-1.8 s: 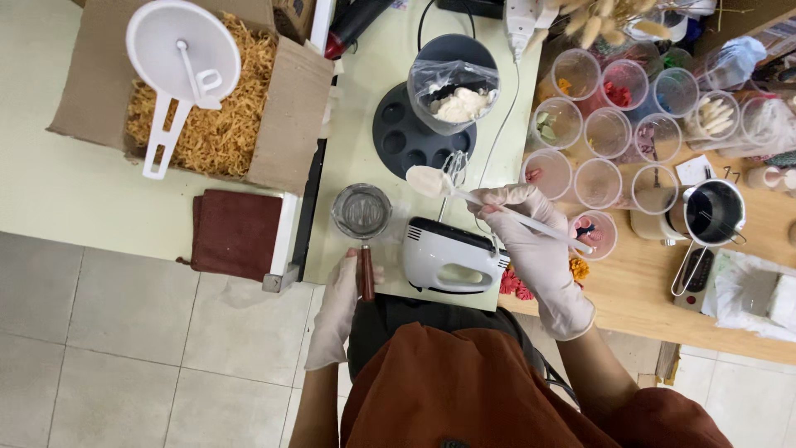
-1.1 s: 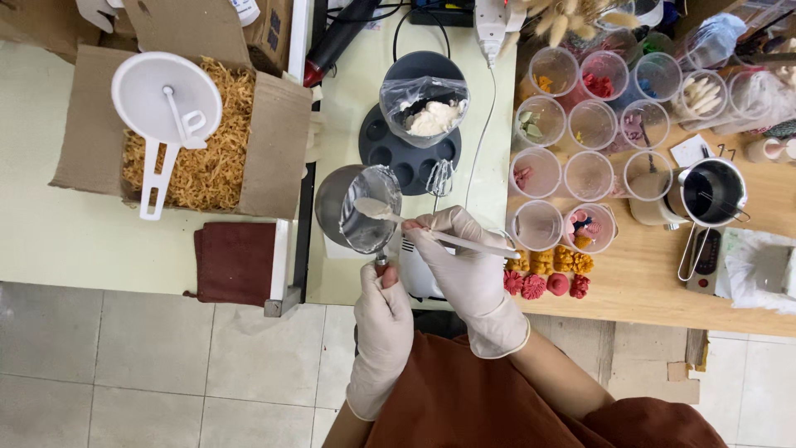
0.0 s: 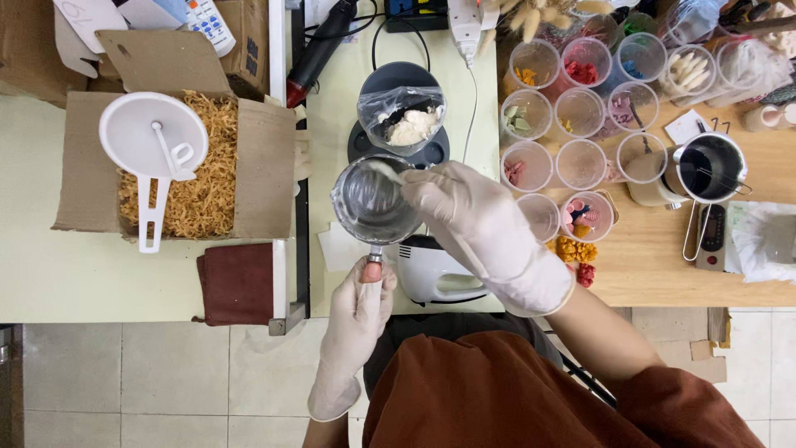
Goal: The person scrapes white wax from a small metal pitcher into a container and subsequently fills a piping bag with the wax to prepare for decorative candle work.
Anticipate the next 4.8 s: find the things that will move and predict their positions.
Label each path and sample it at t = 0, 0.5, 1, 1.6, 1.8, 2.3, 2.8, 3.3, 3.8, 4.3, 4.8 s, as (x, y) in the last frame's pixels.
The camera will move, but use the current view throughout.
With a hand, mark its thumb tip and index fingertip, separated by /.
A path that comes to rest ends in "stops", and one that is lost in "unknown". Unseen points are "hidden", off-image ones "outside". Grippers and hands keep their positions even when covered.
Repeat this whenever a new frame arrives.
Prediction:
white plastic spoon: (408, 189) (414, 208) (423, 237) (438, 201) (424, 210) (480, 235) (481, 264) (567, 287) (739, 297) (704, 221) (678, 218)
small metal pitcher with wooden handle: (377, 200) (386, 196) (397, 198) (387, 196) (388, 197) (398, 189) (446, 211) (564, 234) (776, 260) (731, 196) (706, 194)
steel melting pot of dark wax with wire handle: (710, 168) (710, 168) (710, 168) (710, 168) (710, 168) (710, 168) (710, 168) (710, 168) (747, 179) outside outside
left hand: (372, 267)/(387, 289) (384, 264)/(398, 278) (385, 271)/(386, 283) (376, 266)/(377, 273) (378, 266)/(374, 266) (394, 261)/(384, 261) (418, 276)/(428, 283) (478, 279)/(481, 307) (631, 284)/(648, 310) (638, 217)/(647, 243) (603, 221)/(605, 239)
right hand: (425, 207)/(403, 188) (424, 221)/(403, 202) (425, 254)/(403, 228) (452, 219)/(453, 215) (459, 230)/(446, 226) (446, 225)/(455, 225) (447, 289)/(504, 224) (656, 251)/(720, 253) (701, 234)/(703, 249) outside (778, 201)/(760, 212)

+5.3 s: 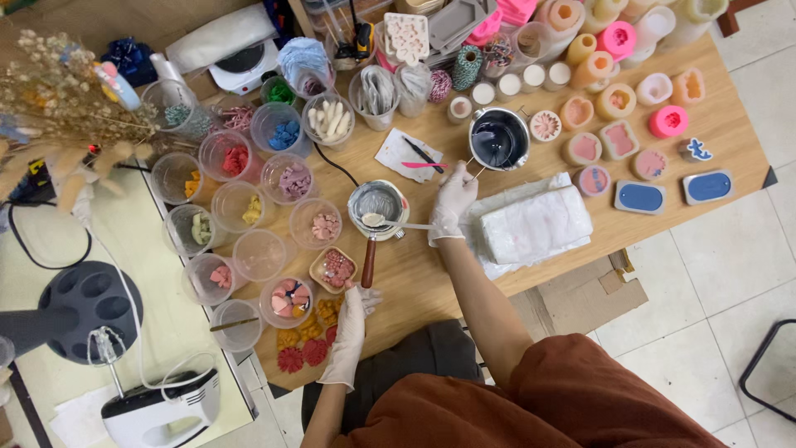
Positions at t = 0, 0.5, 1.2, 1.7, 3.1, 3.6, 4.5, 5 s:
white plastic spoon: (396, 224) (396, 224) (394, 228) (373, 205) outside outside outside outside
steel melting pot of dark wax with wire handle: (499, 139) (489, 141) (477, 142) stops
thin gold metal spoon: (234, 324) (234, 324) (234, 324) (234, 324) (165, 320) outside outside outside
left hand: (346, 279)/(372, 285) (340, 286)/(363, 287) (340, 293)/(365, 292) (361, 333)/(383, 314) outside outside outside outside
right hand: (464, 155)/(458, 166) (463, 135)/(454, 147) (426, 243)/(429, 210) (434, 239)/(421, 234) (202, 299)/(203, 293) outside outside outside

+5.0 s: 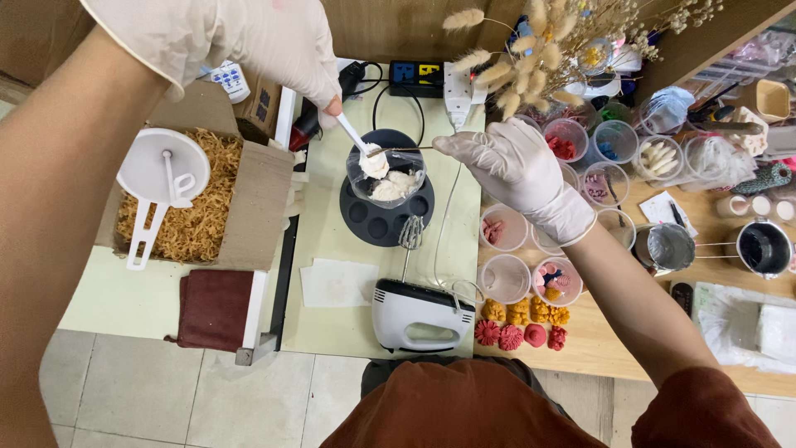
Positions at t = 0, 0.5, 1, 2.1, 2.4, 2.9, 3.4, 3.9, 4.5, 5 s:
white plastic spoon: (352, 132) (353, 129) (353, 118) (349, 139) (349, 138) (343, 119) (338, 115) (336, 122) (342, 128) (355, 186)
thin gold metal spoon: (414, 148) (422, 149) (419, 161) (421, 147) (423, 151) (445, 164) (453, 158) (429, 172) (455, 137) (434, 143)
left hand: (326, 92)/(314, 100) (328, 107)/(311, 116) (322, 98)/(313, 99) (311, 129)/(321, 131) (311, 127)/(325, 130) (293, 114)/(309, 116) (297, 112)/(298, 111) (285, 114)/(301, 116) (295, 144)/(306, 154) (328, 226)/(327, 215)
right hand: (468, 156)/(440, 140) (466, 155)/(449, 147) (464, 164)/(454, 158) (452, 153)/(442, 144) (454, 158)/(443, 149) (481, 181)/(472, 170) (493, 179)/(486, 169) (483, 193)/(449, 170) (490, 162)/(489, 147) (483, 167)/(465, 152)

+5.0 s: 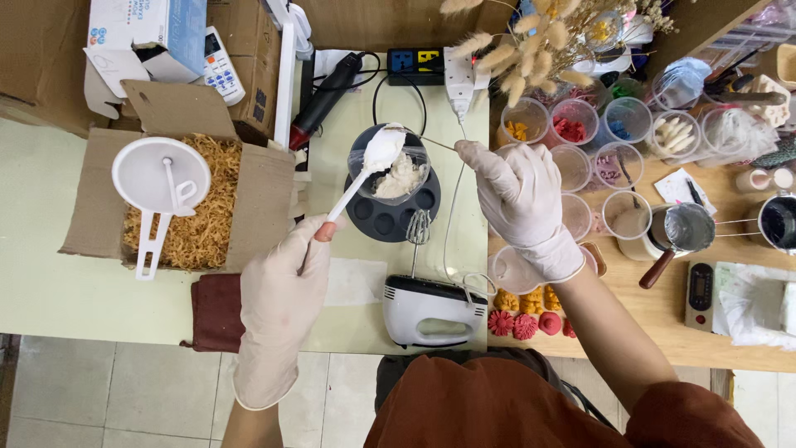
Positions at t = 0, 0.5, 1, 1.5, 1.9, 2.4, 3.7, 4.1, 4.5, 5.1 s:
white plastic spoon: (353, 189) (360, 181) (366, 175) (370, 183) (370, 182) (369, 185) (380, 189) (374, 190) (355, 192) (369, 194)
thin gold metal spoon: (432, 141) (429, 146) (417, 165) (437, 142) (423, 163) (434, 169) (428, 172) (426, 181) (419, 195) (411, 195)
left hand: (329, 231)/(328, 220) (332, 230)/(341, 207) (347, 222)/(350, 205) (353, 222)/(363, 214) (353, 220)/(364, 212) (353, 225)/(355, 214) (355, 236)/(359, 221) (351, 234)/(355, 224) (339, 229)/(357, 236) (350, 226)/(363, 233)
right hand: (484, 161)/(464, 147) (456, 173)/(448, 156) (444, 196)/(437, 177) (466, 176)/(463, 156) (456, 188)/(449, 172) (470, 189)/(462, 173) (457, 191)/(451, 177) (467, 197)/(457, 180) (478, 216)/(441, 196) (454, 227)/(427, 205)

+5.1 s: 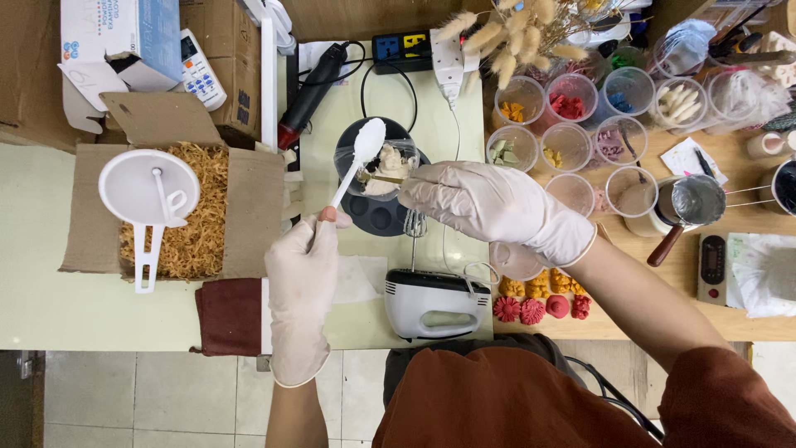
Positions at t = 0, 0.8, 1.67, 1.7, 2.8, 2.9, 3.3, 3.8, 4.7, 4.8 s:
white plastic spoon: (348, 180) (344, 180) (341, 202) (341, 204) (315, 210) (313, 211) (310, 209) (312, 210) (308, 202) (310, 202)
thin gold metal spoon: (389, 179) (400, 166) (430, 129) (430, 131) (401, 131) (402, 131) (403, 133) (407, 139) (417, 137) (415, 140)
left hand: (330, 216)/(346, 221) (318, 228)/(323, 234) (318, 246)/(313, 236) (315, 248)/(311, 235) (280, 241)/(281, 226) (280, 241)/(281, 227) (280, 240)/(284, 227) (283, 241)/(284, 229) (276, 240)/(277, 228) (280, 237)/(285, 228)
right hand: (437, 210)/(407, 189) (452, 192)/(426, 175) (465, 141)/(464, 128) (465, 142)/(463, 128) (433, 124)/(438, 130) (432, 124)/(439, 130) (433, 129)/(440, 136) (437, 139)/(443, 144) (458, 143)/(460, 146) (454, 144)/(458, 149)

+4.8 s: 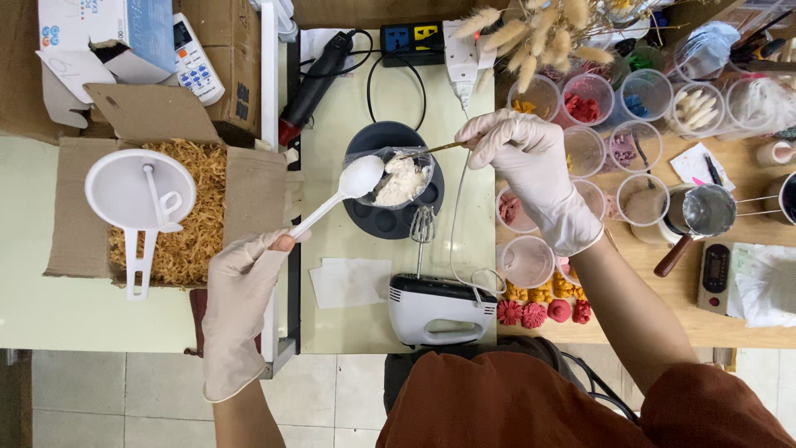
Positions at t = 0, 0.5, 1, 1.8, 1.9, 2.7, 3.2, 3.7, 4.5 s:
white plastic spoon: (322, 209) (333, 218) (334, 214) (360, 230) (398, 244) (285, 274) (312, 258) (351, 241) (505, 269)
thin gold metal spoon: (435, 149) (432, 155) (437, 164) (556, 231) (619, 277) (417, 164) (422, 171) (499, 186) (693, 226)
left hand: (290, 246)/(295, 235) (300, 250)/(307, 239) (308, 249)/(314, 240) (328, 275)/(335, 266) (355, 284)/(363, 272) (279, 337)/(298, 337) (307, 319)/(325, 322) (346, 306)/(356, 302) (502, 323)/(504, 317)
right hand: (476, 155)/(480, 161) (466, 161)/(475, 168) (471, 170)/(477, 176) (582, 277)/(583, 259) (644, 328)/(648, 312) (437, 196)/(433, 167) (445, 209)/(438, 183) (513, 227)/(518, 199) (717, 240)/(770, 219)

